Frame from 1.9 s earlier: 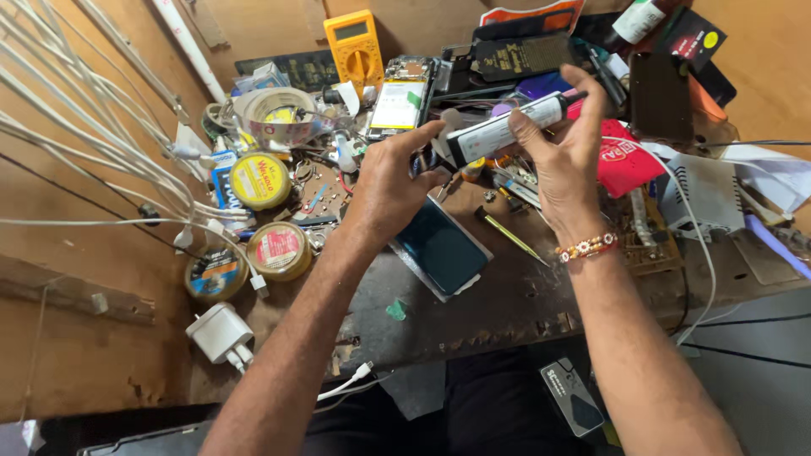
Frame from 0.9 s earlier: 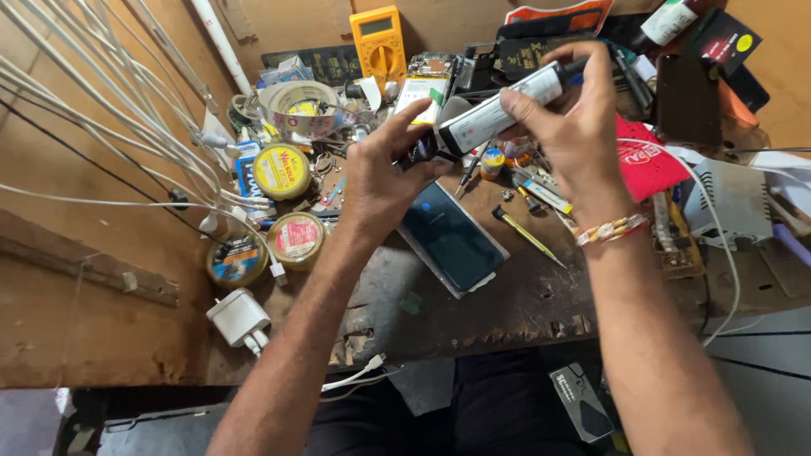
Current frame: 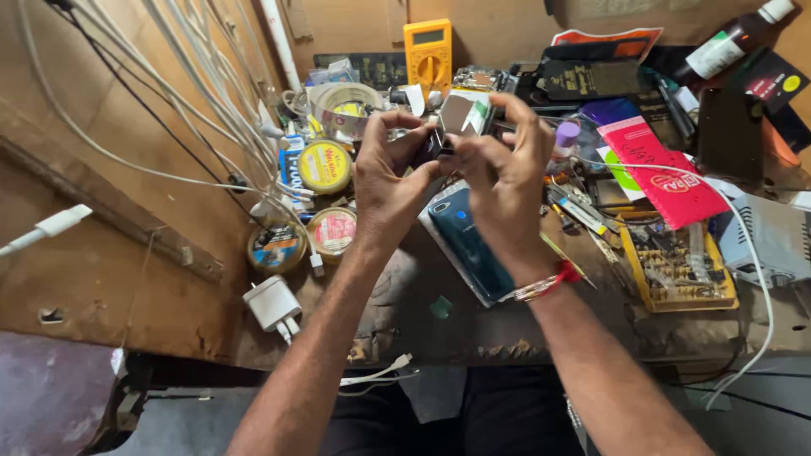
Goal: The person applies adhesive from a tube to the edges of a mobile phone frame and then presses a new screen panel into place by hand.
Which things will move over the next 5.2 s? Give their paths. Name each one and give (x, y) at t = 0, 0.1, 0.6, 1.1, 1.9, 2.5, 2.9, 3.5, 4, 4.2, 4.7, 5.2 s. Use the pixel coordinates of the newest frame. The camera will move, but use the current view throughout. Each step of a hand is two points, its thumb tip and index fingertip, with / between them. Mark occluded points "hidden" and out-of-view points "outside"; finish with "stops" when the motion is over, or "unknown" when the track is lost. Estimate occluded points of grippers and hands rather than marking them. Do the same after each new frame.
black and white cardboard box: (454, 149) (429, 171) (407, 182) (407, 187) (402, 192) (405, 191) (476, 130) (669, 138) (675, 154) stops
left hand: (451, 159)/(417, 118) (442, 158)/(409, 121) (417, 156)/(408, 128) (409, 161)/(374, 110) (410, 171)/(376, 109) (396, 164)/(367, 102) (448, 117)/(397, 56) (408, 223)/(403, 192) (398, 230)/(392, 205) (402, 226)/(396, 203) (410, 214)/(408, 199) (423, 197)/(436, 210)
right hand: (460, 146)/(458, 137) (483, 122)/(471, 117) (420, 117)/(421, 91) (418, 121)/(417, 112) (405, 153)/(394, 133) (411, 151)/(391, 127) (451, 190)/(476, 134) (601, 183)/(648, 166) (452, 258)/(485, 224) (452, 258)/(488, 224) (454, 258)/(497, 216) (454, 262)/(504, 215)

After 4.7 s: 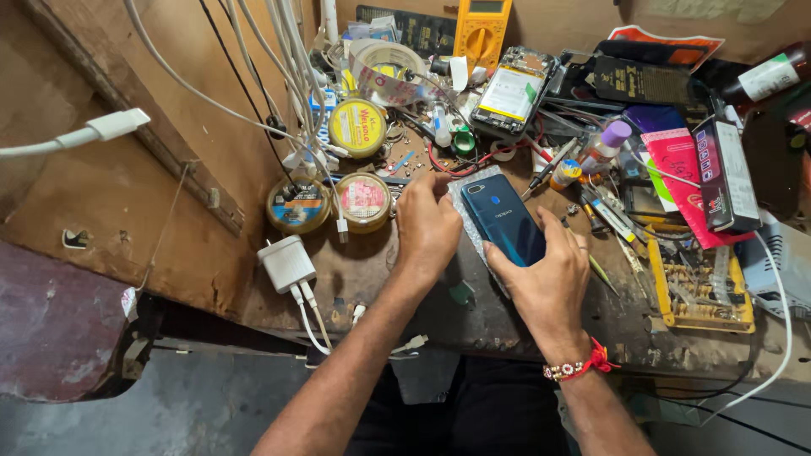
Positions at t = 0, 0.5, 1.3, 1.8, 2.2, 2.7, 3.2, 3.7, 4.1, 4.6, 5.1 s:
bubble wrap sheet: (495, 233) (495, 233) (495, 233) (495, 233) (495, 233) (495, 233) (495, 233) (495, 233) (495, 233) (518, 244) (513, 236)
left hand: (446, 195)/(446, 179) (462, 179)/(473, 195) (464, 186)/(471, 194) (487, 207)/(480, 188) (487, 205)/(485, 181) (497, 172)/(503, 166) (491, 171)/(498, 166) (483, 168)/(491, 162) (488, 179)/(485, 164) (492, 189)/(492, 170) (420, 182)/(458, 158)
right hand: (489, 247)/(541, 211) (491, 251)/(552, 211) (487, 252)/(555, 210) (519, 231)/(541, 214) (528, 220)/(528, 214) (522, 220)/(525, 211) (519, 222)/(522, 212) (526, 226)/(530, 218) (540, 220)/(535, 216) (553, 239)/(543, 227) (518, 267)/(535, 230)

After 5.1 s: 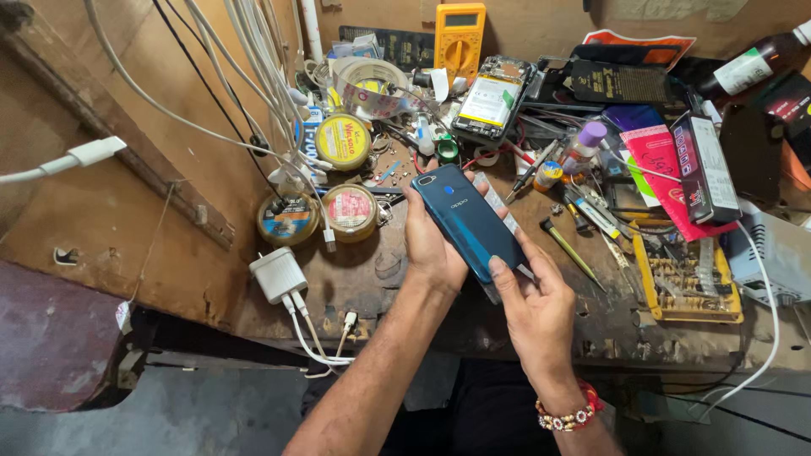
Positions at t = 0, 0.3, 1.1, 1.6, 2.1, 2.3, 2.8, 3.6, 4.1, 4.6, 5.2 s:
blue smartphone: (468, 224) (465, 226) (461, 227) (456, 235) (454, 236) (455, 235) (457, 236) (458, 235) (458, 224) (490, 214) (489, 222)
bubble wrap sheet: (492, 234) (489, 236) (490, 258) stops
left hand: (401, 187)/(437, 162) (403, 189)/(438, 163) (418, 191)/(442, 164) (426, 189)/(460, 170) (424, 186)/(452, 161) (419, 187)/(449, 161) (421, 191)/(446, 166) (417, 192)/(441, 170) (413, 176)/(446, 180) (439, 190)/(450, 179) (436, 209)/(429, 195)
right hand: (495, 263)/(512, 227) (489, 266)/(516, 230) (453, 244)/(445, 209) (453, 204)/(441, 171) (450, 206)/(433, 177) (446, 211)/(430, 178) (467, 235)/(455, 184) (464, 290)/(462, 234) (469, 281)/(484, 245) (556, 232)/(544, 238) (532, 240)/(524, 229)

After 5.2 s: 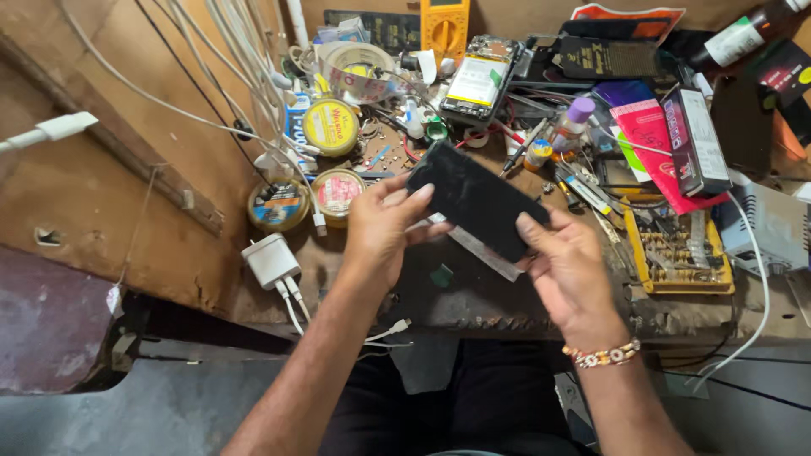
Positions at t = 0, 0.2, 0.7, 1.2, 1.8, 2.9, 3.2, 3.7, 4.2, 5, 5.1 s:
blue smartphone: (479, 201) (492, 202) (491, 207) (488, 212) (465, 175) (454, 177) (450, 177) stops
thin metal pin: hidden hidden hidden hidden (591, 205) (545, 198) (500, 203) (487, 203) (482, 204) (477, 213) (478, 213)
left hand: (426, 190)/(419, 178) (417, 166)/(396, 148) (404, 153)/(392, 132) (499, 249)/(511, 185) (482, 157)/(470, 168) (458, 159)/(459, 162) (450, 161)/(451, 162) (453, 164)/(455, 165) (453, 166)/(453, 169) (455, 166)/(457, 173) (456, 167)/(458, 174)
right hand: (522, 218)/(515, 207) (540, 213)/(532, 202) (545, 215)/(535, 211) (534, 167)/(514, 165) (585, 207)/(589, 199) (554, 190)/(554, 179) (508, 201)/(511, 184) (495, 197)/(501, 182) (490, 198)/(498, 186) (494, 208)/(499, 198) (493, 209)/(498, 199)

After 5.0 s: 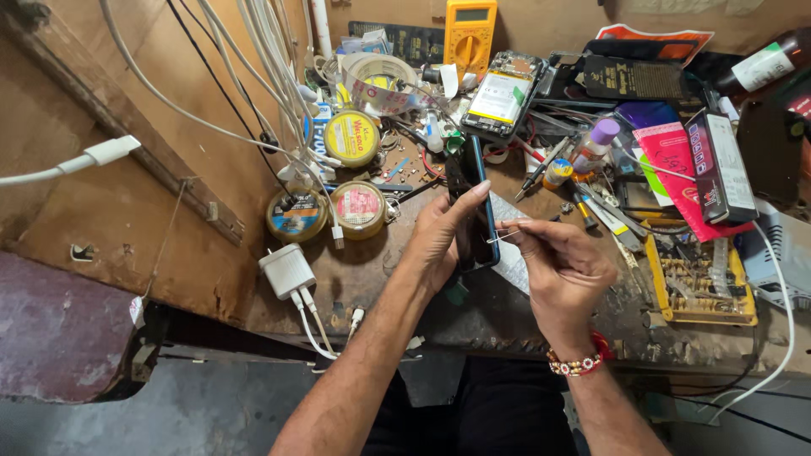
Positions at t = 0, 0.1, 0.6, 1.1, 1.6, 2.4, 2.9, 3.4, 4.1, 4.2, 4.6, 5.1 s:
blue smartphone: (473, 203) (473, 203) (476, 204) (470, 204) (472, 206) (474, 205) (483, 209) (481, 210) (488, 209) (485, 209) (479, 210) (477, 203)
thin metal pin: (502, 237) (502, 237) (497, 241) (521, 245) (514, 238) (498, 246) (510, 243) (508, 243) (542, 234) (551, 236) (580, 245) (547, 243)
left hand: (480, 187)/(481, 193) (481, 189)/(482, 195) (485, 190)/(483, 193) (478, 188)/(476, 193) (482, 190)/(480, 193) (484, 190)/(482, 196) (498, 194)/(489, 202) (501, 194)/(493, 201) (513, 195)/(501, 203) (509, 196)/(495, 202) (494, 196)/(487, 201) (483, 193)/(489, 199)
right hand: (519, 233)/(525, 223) (518, 234)/(525, 224) (518, 230)/(518, 219) (525, 232)/(530, 226) (521, 230)/(529, 222) (515, 232)/(519, 223) (520, 234)/(531, 224) (524, 236)/(530, 227) (558, 221)/(564, 218) (677, 185)/(684, 191) (588, 239)/(591, 229) (561, 235)/(562, 225)

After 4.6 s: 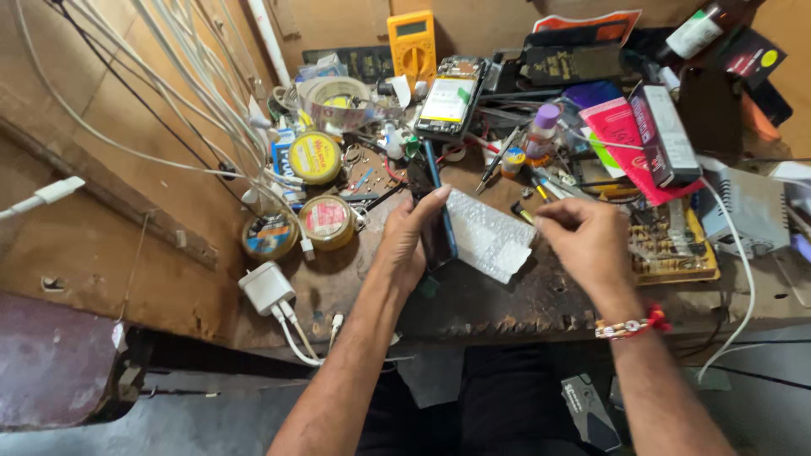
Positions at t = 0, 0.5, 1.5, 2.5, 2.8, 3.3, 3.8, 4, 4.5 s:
thin metal pin: (532, 225) (496, 227) (453, 235) (447, 222) (445, 222) (440, 223) stops
left hand: (443, 191)/(441, 196) (433, 189)/(442, 194) (431, 189)/(434, 201) (436, 191)/(441, 196) (435, 191)/(439, 195) (433, 193)/(436, 197) (421, 193)/(425, 205) (419, 194)/(422, 206) (425, 192)/(429, 195)
right hand: (538, 219)/(540, 210) (506, 217)/(507, 209) (467, 239)/(471, 233) (456, 220)/(460, 208) (455, 222)/(459, 209) (448, 223)/(452, 212) (452, 223)/(456, 210) (446, 225)/(450, 212) (446, 223)/(449, 212)

